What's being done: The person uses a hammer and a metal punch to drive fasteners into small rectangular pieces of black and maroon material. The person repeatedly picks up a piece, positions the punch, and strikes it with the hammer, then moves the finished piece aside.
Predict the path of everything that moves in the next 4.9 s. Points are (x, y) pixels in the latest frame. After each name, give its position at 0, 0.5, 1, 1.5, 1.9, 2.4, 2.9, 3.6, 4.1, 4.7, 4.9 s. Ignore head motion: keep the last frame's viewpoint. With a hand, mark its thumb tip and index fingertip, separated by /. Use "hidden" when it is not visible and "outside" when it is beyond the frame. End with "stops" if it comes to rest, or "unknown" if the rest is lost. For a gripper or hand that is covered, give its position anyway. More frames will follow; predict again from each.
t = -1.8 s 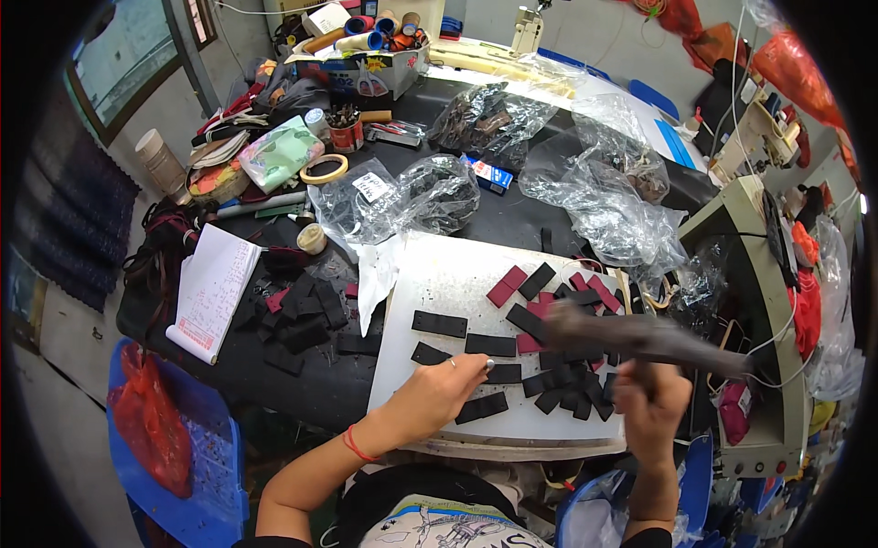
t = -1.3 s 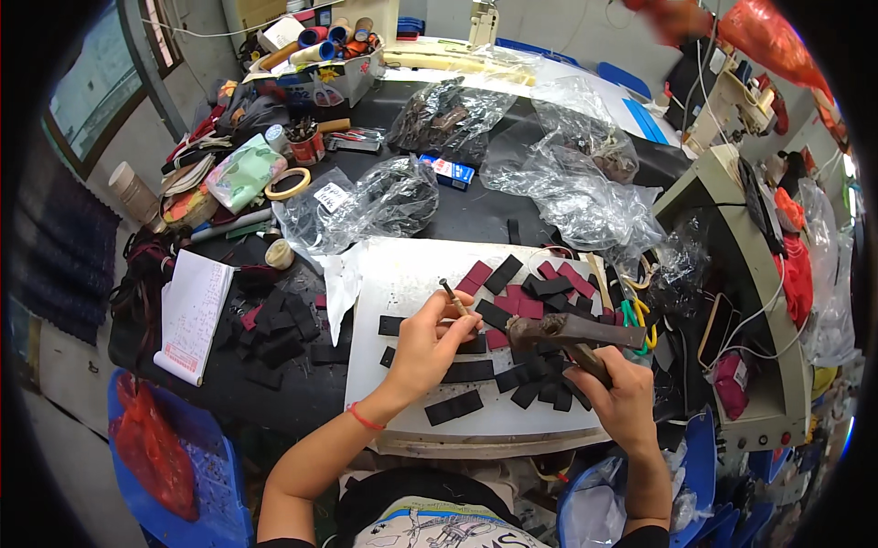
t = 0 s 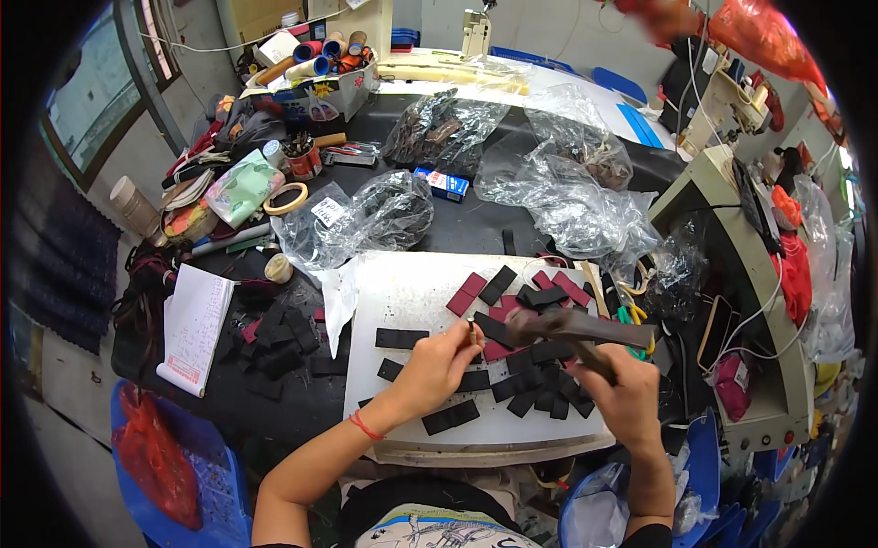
hammer with wooden handle: (587, 345) (554, 349) (500, 359) (564, 331) (506, 360) (539, 337) (625, 338) (645, 385) stops
thin metal punch: (473, 333) (445, 298) (415, 316) (440, 332) (424, 320) (438, 341) (411, 336) (374, 328) (409, 357) (452, 390) (468, 402)
black rectangular piece: (402, 338) (402, 338) (402, 338) (402, 338) (402, 338) (402, 338) (400, 337) (397, 335) (378, 367) hidden hidden
black rectangular piece: (455, 354) (455, 354) (455, 354) (455, 354) (455, 354) (455, 354) (455, 354) (455, 354) (450, 350) (468, 372) (456, 383)
black rectangular piece: (471, 381) (471, 381) (471, 381) (471, 381) (471, 381) (471, 381) (471, 381) (471, 381) (471, 381) (458, 382) (467, 399)
black rectangular piece: (450, 416) (450, 416) (450, 416) (450, 416) (450, 416) (450, 416) (450, 416) (450, 416) (450, 416) (457, 414) (469, 423)
black rectangular piece: hidden (389, 404) (389, 404) (389, 404) (389, 404) (389, 404) (389, 404) (389, 404) (389, 404) (421, 416) hidden
left hand: (477, 347)/(475, 337) (460, 319)/(459, 308) (429, 337)/(430, 321) (438, 349)/(439, 337) (433, 338)/(428, 330) (435, 358)/(435, 347) (410, 326)/(412, 318) (384, 352)/(378, 335) (387, 385)/(385, 364) (432, 420)/(428, 397) (446, 424)/(447, 406)
right hand: (577, 369)/(587, 354) (543, 377)/(569, 370) (499, 384)/(530, 375) (534, 363)/(553, 346) (508, 381)/(539, 370) (524, 367)/(545, 355) (611, 344)/(629, 348) (490, 410)/(493, 396) (465, 370)/(465, 355) (486, 379)/(481, 365) (487, 407)/(478, 393)

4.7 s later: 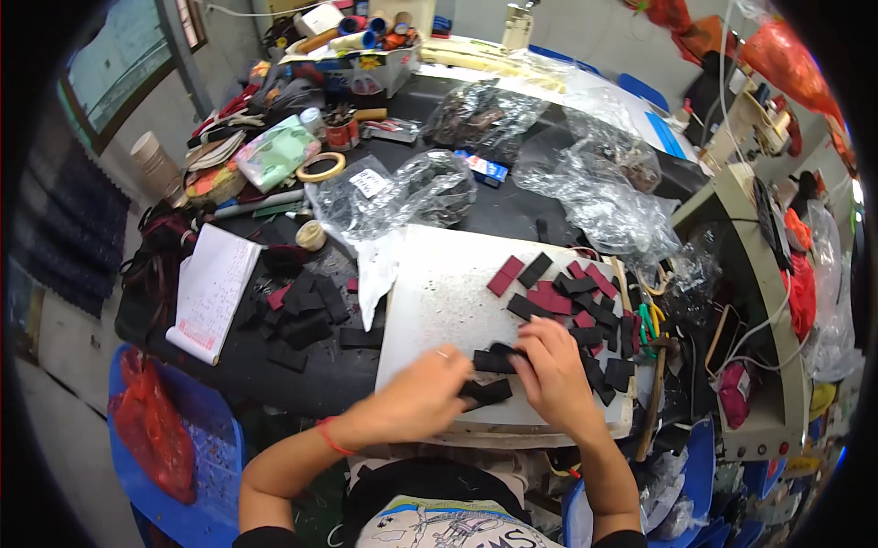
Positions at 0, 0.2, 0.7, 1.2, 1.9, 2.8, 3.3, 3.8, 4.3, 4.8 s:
thin metal punch: (483, 371) (498, 384) hidden hidden hidden (434, 380) (444, 356) (433, 324) (423, 295) (410, 304)
black rectangular piece: (508, 351) (492, 363) hidden hidden hidden hidden hidden hidden hidden hidden
black rectangular piece: (494, 362) (499, 380) hidden hidden hidden hidden hidden hidden hidden hidden
black rectangular piece: hidden hidden hidden hidden (497, 336) (435, 368) (444, 369) stops
black rectangular piece: hidden hidden hidden hidden hidden (477, 386) (494, 397) stops
maroon rectangular piece: hidden hidden hidden hidden (471, 363) (471, 363) (448, 340) (437, 347) stops
black rectangular piece: hidden hidden hidden hidden hidden (525, 311) (521, 305) (496, 343) stops
maroon rectangular piece: (505, 275) (505, 275) (505, 275) (505, 275) (505, 275) (505, 275) (505, 275) (515, 264) (434, 315) (432, 313)
black rectangular piece: (535, 270) (535, 270) (535, 270) (535, 270) (535, 270) (535, 270) (535, 270) (533, 272) (509, 316) (509, 316)
crumpled clear plastic bag: (609, 210) (609, 210) (609, 210) (609, 210) (609, 210) (609, 210) (609, 210) (609, 210) (609, 210) (626, 189)
left hand: (463, 400)/(462, 375) (474, 405)/(478, 387) (305, 309)/(285, 276) (326, 282)/(314, 256) (489, 350)/(511, 324) (438, 389)/(433, 359) (448, 366)/(449, 342) (498, 283)/(493, 265) (425, 311)/(422, 301) (415, 315)/(412, 301)
right hand: (519, 361)/(517, 346) (516, 390)/(510, 374) (358, 329)/(371, 284) (365, 489)/(340, 435) (527, 375)/(555, 328) (495, 400)/(486, 375) (517, 333)/(521, 315) (530, 282)/(533, 256) (533, 294)/(537, 284) (591, 216)/(596, 216)

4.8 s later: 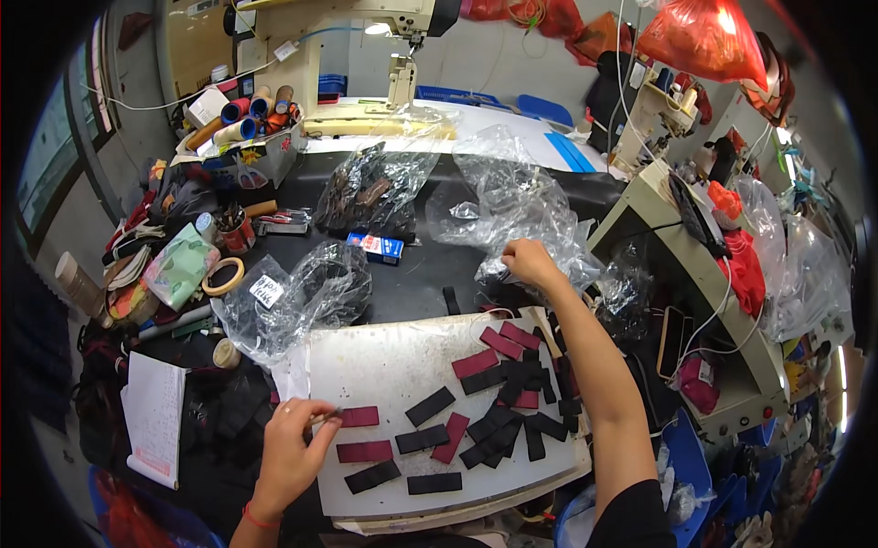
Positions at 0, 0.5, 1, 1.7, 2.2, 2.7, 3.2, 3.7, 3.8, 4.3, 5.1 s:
hammer with wooden handle: hidden hidden hidden hidden hidden (598, 391) (625, 380) (531, 423) (577, 408) (499, 439) (439, 469)
thin metal punch: (327, 415) (306, 435) (335, 467) (362, 482) (382, 475) (322, 473) (360, 459) (387, 458) (401, 462) (369, 453) (308, 454)
maroon rectangular piece: hidden (492, 299) (384, 381) (410, 410) (439, 439) (425, 460) stops
crumpled clear plastic bag: (525, 230) (509, 248) stops
left hand: (334, 424)/(328, 412) (316, 443)/(311, 428) (343, 471)/(338, 457) (368, 491)/(365, 477) (380, 481)/(380, 470) (335, 478)/(332, 464) (374, 465)/(370, 453) (390, 471)/(388, 459) (396, 476)/(394, 461) (381, 465)/(377, 454) (324, 462)/(315, 445)
right hand: (496, 265)/(503, 262) (496, 314)/(490, 296) (394, 382)/(386, 355) (436, 413)/(428, 397) (459, 444)/(452, 432) (571, 392)/(575, 379) (617, 393)/(618, 398) (526, 452)/(523, 443) (534, 458)/(524, 451) (481, 474)/(483, 456) (430, 496)/(458, 481)

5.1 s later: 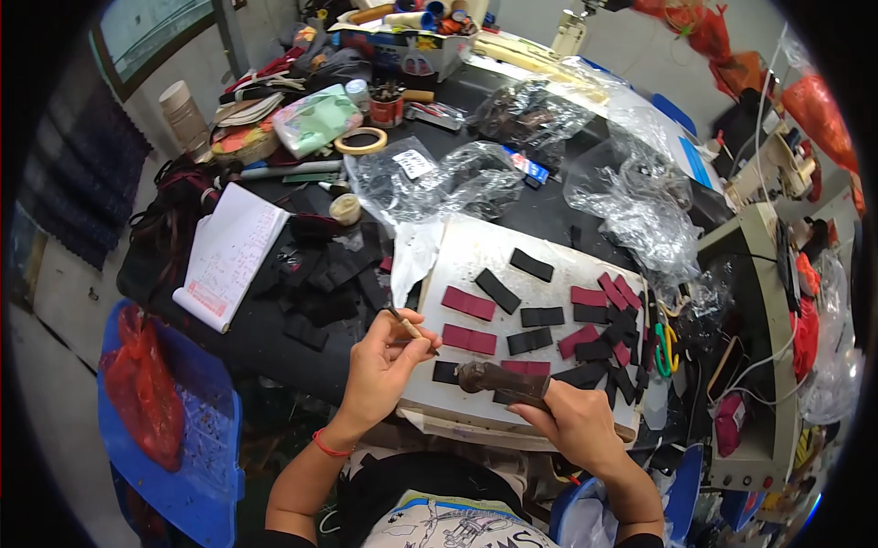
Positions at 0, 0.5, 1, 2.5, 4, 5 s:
hammer with wooden handle: (519, 390) (506, 388) (623, 370) (584, 367) (672, 343) (509, 351)
thin metal punch: (410, 327) (422, 341) (464, 365) (474, 307) (498, 333) (426, 301)
left hand: (425, 340)/(422, 321) (429, 353)/(431, 337) (451, 378)/(454, 360) (483, 326)/(484, 312) (489, 349)/(492, 339) (437, 318)/(439, 302)
right hand: (515, 409)/(547, 401) (503, 407)/(536, 400) (543, 396)/(551, 373) (568, 390)/(581, 370) (608, 368)/(616, 355) (506, 374)/(535, 366)

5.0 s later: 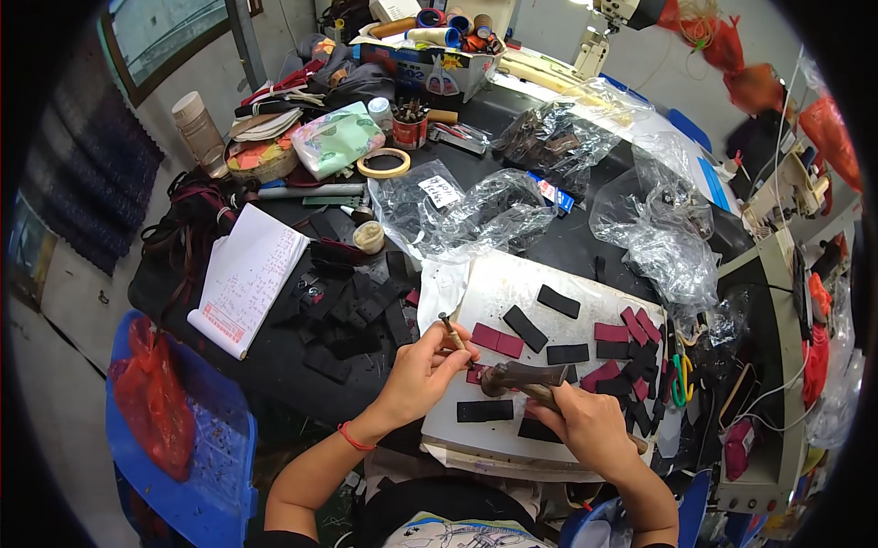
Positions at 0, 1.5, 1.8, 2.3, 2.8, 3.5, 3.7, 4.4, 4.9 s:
hammer with wooden handle: (535, 388) (564, 362) (617, 360) (603, 366) (616, 352) (605, 343) (580, 350) (538, 350) (567, 308)
thin metal punch: (454, 336) hidden (501, 304) (511, 312) (510, 306) (528, 323) (478, 278) (467, 300) (486, 307)
left hand: (465, 353)/(467, 337) (476, 378)/(477, 363) (509, 323)/(508, 313) (517, 331)/(516, 323) (518, 327)/(512, 320) (522, 340)/(523, 325) (491, 301)/(491, 285) (475, 317)/(478, 302) (483, 323)/(481, 309)
right hand: (531, 410)/(560, 403) (560, 392)/(575, 370) (598, 386)/(611, 370) (591, 387)/(602, 370) (598, 377)/(611, 359) (590, 365)/(610, 357) (568, 372)/(592, 366) (536, 373)/(562, 364) (555, 338)/(588, 336)

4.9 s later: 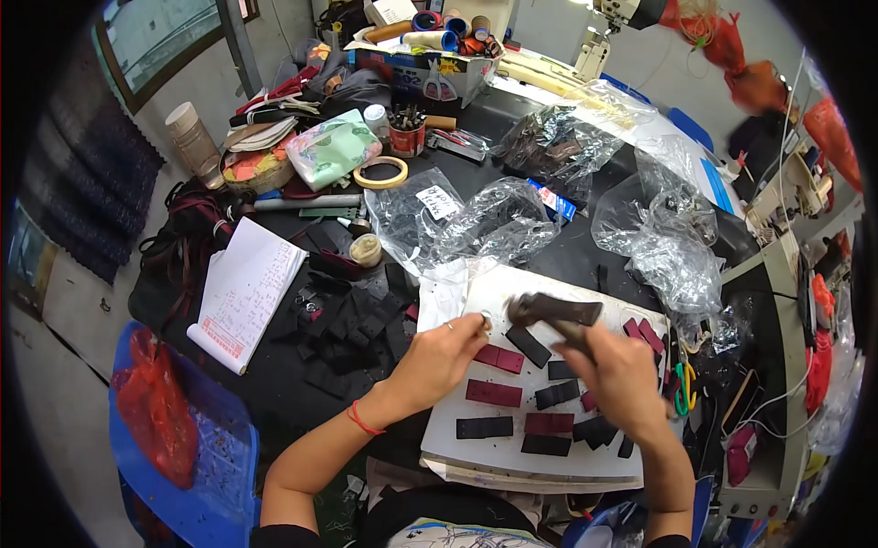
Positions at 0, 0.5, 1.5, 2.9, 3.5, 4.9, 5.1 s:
hammer with wooden handle: (567, 326) (536, 364) (635, 389) (635, 351) (622, 359) (590, 309) (558, 355)
thin metal punch: (486, 323) (469, 317) (523, 314) (520, 309) hidden (515, 329) (484, 309)
left hand: (483, 340)/(480, 326) (473, 336)/(475, 327) (521, 343)/(513, 317) (532, 328)/(529, 321) (546, 359)/(542, 347) (505, 344)/(504, 330) (493, 328)/(489, 316)
right hand: (555, 356)/(588, 355) (534, 387)/(561, 383) (622, 409)/(632, 406) (617, 377)/(635, 373) (628, 374)/(642, 371) (586, 348)/(610, 347) (559, 375)/(587, 371)

